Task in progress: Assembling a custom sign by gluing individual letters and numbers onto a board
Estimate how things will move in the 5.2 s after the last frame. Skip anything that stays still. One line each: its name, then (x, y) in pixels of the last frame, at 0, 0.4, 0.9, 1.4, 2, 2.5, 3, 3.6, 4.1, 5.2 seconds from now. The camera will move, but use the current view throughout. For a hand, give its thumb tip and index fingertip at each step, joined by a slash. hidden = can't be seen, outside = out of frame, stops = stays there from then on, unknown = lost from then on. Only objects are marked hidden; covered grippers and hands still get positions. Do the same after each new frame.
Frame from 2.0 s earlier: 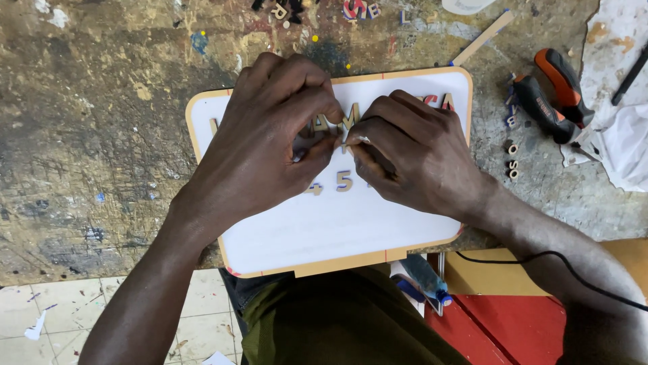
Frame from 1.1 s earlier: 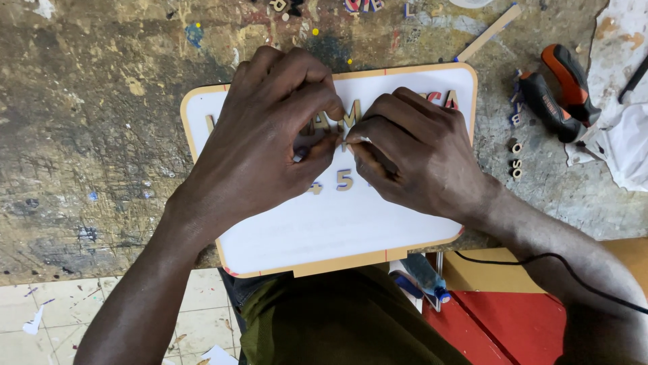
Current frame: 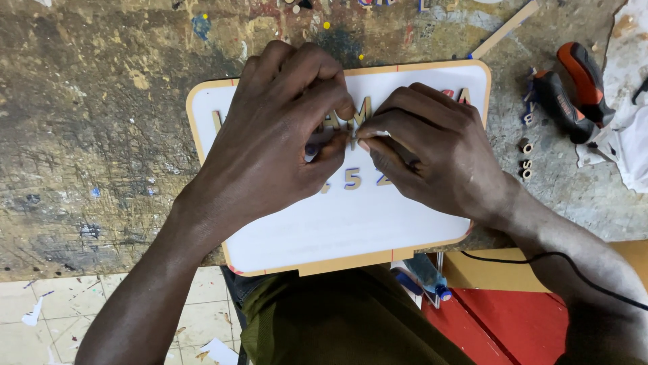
left hand: (334, 135)/(337, 114) (336, 135)/(337, 114) (334, 140)/(334, 120) (336, 136)/(332, 118) (338, 136)/(335, 116) (328, 126)/(332, 120) (330, 129)/(334, 118) (344, 138)/(337, 113) (350, 141)/(346, 109) (347, 127)/(350, 106)
right hand: (364, 136)/(360, 135) (362, 143)/(359, 141) (359, 141)/(357, 141) (357, 141)/(359, 141) (356, 143)/(356, 141) (354, 142)/(355, 142) (356, 140)/(355, 138) (367, 135)/(360, 132) (385, 128)/(382, 115) (522, 51)/(522, 45)

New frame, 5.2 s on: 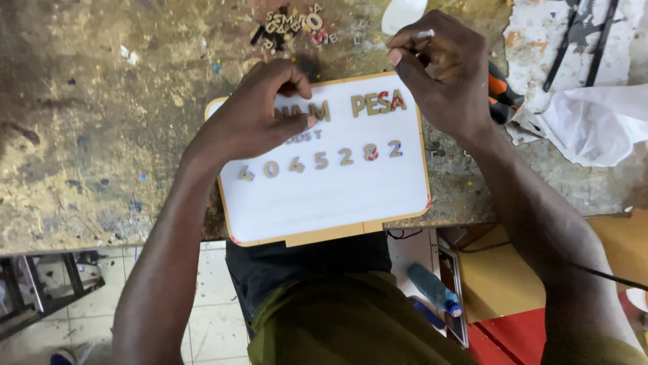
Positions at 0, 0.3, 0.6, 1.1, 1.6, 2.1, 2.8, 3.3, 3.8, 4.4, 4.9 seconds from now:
small wooden letter I with blue backing: hidden hidden hidden hidden hidden hidden (343, 54) (351, 60) (352, 63) (357, 61) (354, 65)
left hand: (306, 118)/(303, 101) (299, 59)/(284, 63) outside/(273, 16) (252, 38)/(266, 27) (281, 37)/(302, 32) (298, 42)/(309, 36) (338, 47)/(344, 50) (339, 43)/(354, 44) (344, 60)/(351, 48) (346, 60)/(354, 50) (351, 62)/(350, 60)
right hand: (394, 50)/(394, 46) (432, 9)/(463, 15) (384, 49)/(400, 56) (374, 52)/(371, 52) (392, 33)/(390, 37) (372, 55)/(373, 56) (350, 72)/(339, 67) (355, 65)/(346, 71) (355, 66)/(348, 63) (362, 62)/(348, 75) (359, 67)/(354, 68)

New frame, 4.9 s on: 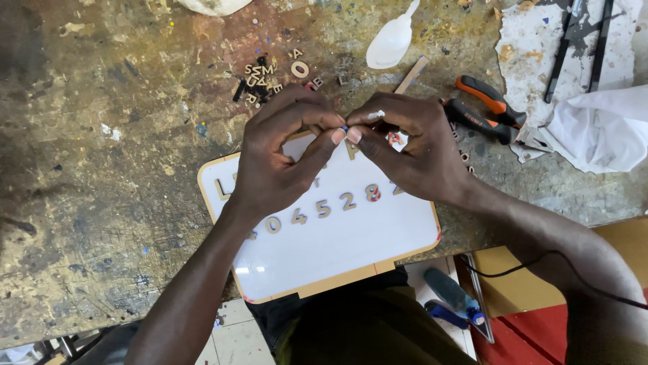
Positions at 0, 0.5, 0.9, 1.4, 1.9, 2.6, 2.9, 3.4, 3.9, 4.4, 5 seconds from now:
small wooden letter I with blue backing: (345, 129) (349, 135) (350, 139) (345, 145) (348, 149) (350, 148) (352, 148) (353, 149) (352, 146) (352, 142) (339, 136)
left hand: (341, 128)/(340, 126) (340, 136)/(342, 130) (342, 136)/(342, 133) (336, 139)/(341, 140) (343, 143)/(344, 144) (338, 143)/(344, 142) (345, 144)/(347, 142) (344, 145)/(345, 145) (344, 145)/(345, 145) (340, 138)/(344, 139) (332, 138)/(332, 130)
right hand: (350, 130)/(345, 129) (349, 139)/(346, 136) (349, 140)/(345, 138) (349, 147)/(346, 141) (350, 154)/(349, 148) (354, 149)/(348, 150) (353, 154)/(349, 150) (354, 151)/(355, 156) (356, 156)/(354, 153) (359, 147)/(345, 148) (365, 130)/(357, 135)

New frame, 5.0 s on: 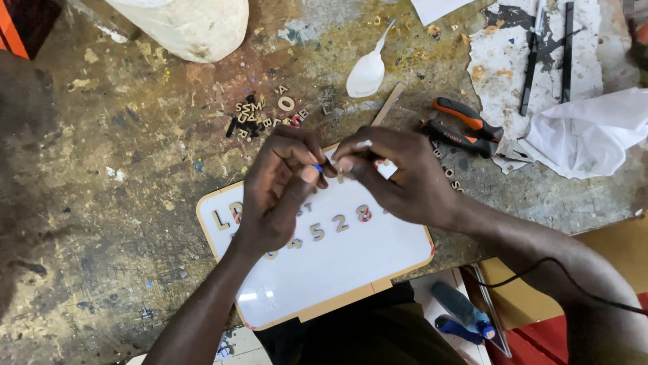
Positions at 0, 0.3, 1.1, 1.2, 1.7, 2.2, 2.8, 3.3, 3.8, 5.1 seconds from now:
small wooden letter I with blue backing: (318, 168) (282, 153) (323, 155) (326, 158) (331, 161) hidden hidden hidden hidden hidden
white glue bottle with thin nozzle: (366, 75) (366, 75) (366, 75) (366, 75) (366, 75) (366, 75) (366, 75) (397, 79) (368, 101) (373, 142)
left hand: (311, 171)/(312, 163) (279, 156)/(274, 151) (318, 163)/(319, 149) (320, 165)/(321, 154) (319, 169)/(324, 165) (318, 171)/(323, 172) (344, 194)/(339, 185) unknown
right hand: (342, 161)/(337, 165) (348, 121)/(341, 117) (329, 156)/(326, 150) (333, 159)/(328, 151) (334, 163)/(336, 164) (346, 159)/(341, 154) (373, 97)/(410, 32) (384, 89)/(389, 39) (367, 122)/(362, 92) (359, 157)/(363, 150)

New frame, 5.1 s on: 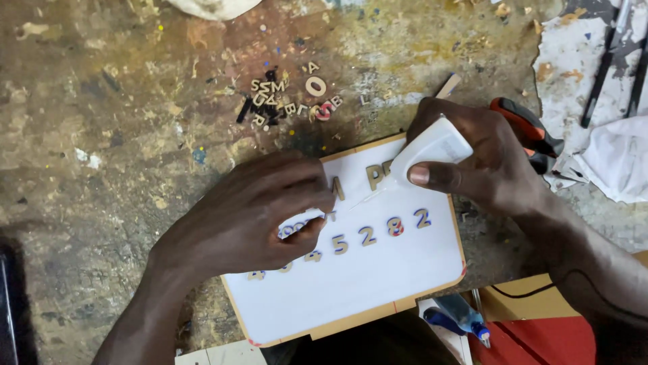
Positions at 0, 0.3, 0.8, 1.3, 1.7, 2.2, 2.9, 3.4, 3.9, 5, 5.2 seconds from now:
white glue bottle with thin nozzle: (430, 155) (424, 161) (422, 161) (422, 159) (422, 160) (422, 162) (429, 97) (456, 48) stops
left hand: (321, 218)/(327, 211) (315, 218)/(315, 215) (313, 219)/(315, 213) (317, 218)/(315, 212) (316, 219)/(315, 211) (317, 217)/(317, 209) (312, 219)/(323, 207) (319, 221)/(321, 216) (321, 215)/(324, 215) (348, 228)/(354, 216) (351, 228)/(353, 217)
right hand: (411, 172)/(410, 160) (401, 183)/(407, 164) (397, 182)/(405, 165) (397, 179)/(406, 162) (397, 182)/(406, 163) (397, 187)/(403, 166) (419, 117)/(440, 71) (447, 71)/(483, 43) (464, 90)/(475, 86) (357, 215)/(359, 207) (357, 217)/(359, 210)

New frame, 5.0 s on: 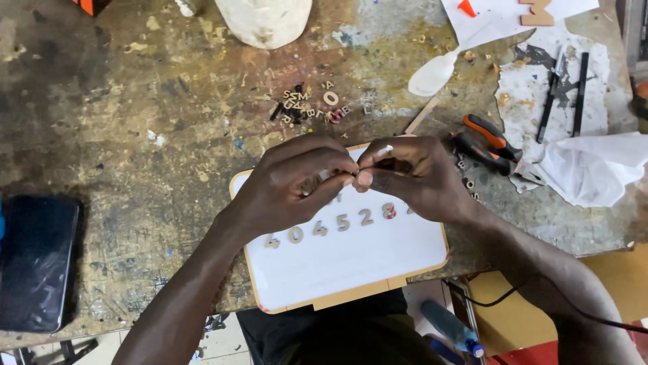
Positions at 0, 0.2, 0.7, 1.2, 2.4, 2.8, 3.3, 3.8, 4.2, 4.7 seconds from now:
small wooden letter I with blue backing: (355, 176) (356, 173) (356, 184) (355, 180) (357, 172) (353, 177) (341, 195) stops
left hand: (351, 179)/(356, 167) (354, 174)/(355, 169) (350, 189)/(355, 181) (345, 183)/(351, 177) (351, 176)/(355, 174) (343, 168)/(349, 163) (324, 153)/(326, 157) stops
right hand: (358, 179)/(360, 176) (358, 179)/(359, 177) (358, 186)/(358, 175) (363, 179)/(357, 174) (364, 169)/(355, 172) (358, 174)/(353, 176) (342, 194)/(343, 192) stops

